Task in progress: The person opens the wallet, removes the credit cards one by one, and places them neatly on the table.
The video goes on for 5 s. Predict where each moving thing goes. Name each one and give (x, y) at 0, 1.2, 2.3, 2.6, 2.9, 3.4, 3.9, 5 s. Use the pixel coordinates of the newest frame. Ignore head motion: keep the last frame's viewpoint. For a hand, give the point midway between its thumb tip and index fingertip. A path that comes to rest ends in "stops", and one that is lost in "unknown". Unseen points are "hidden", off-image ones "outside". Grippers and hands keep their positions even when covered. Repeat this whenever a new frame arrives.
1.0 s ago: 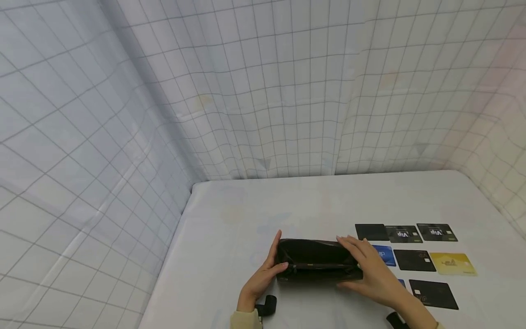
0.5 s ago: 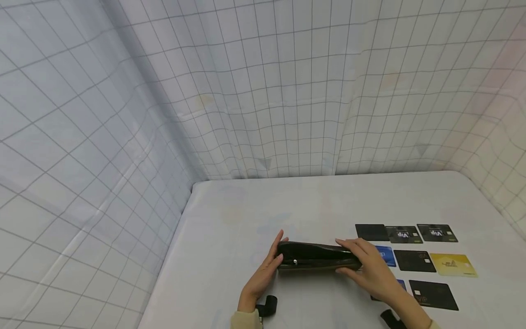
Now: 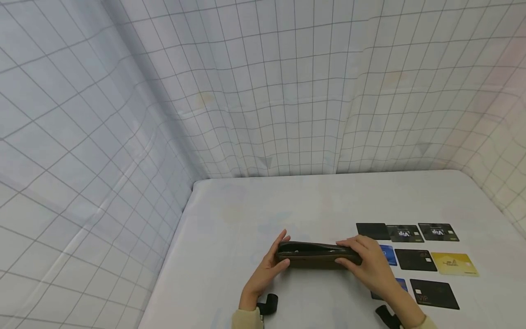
right hand: (328, 253) (338, 258) (339, 249) (338, 252) stops

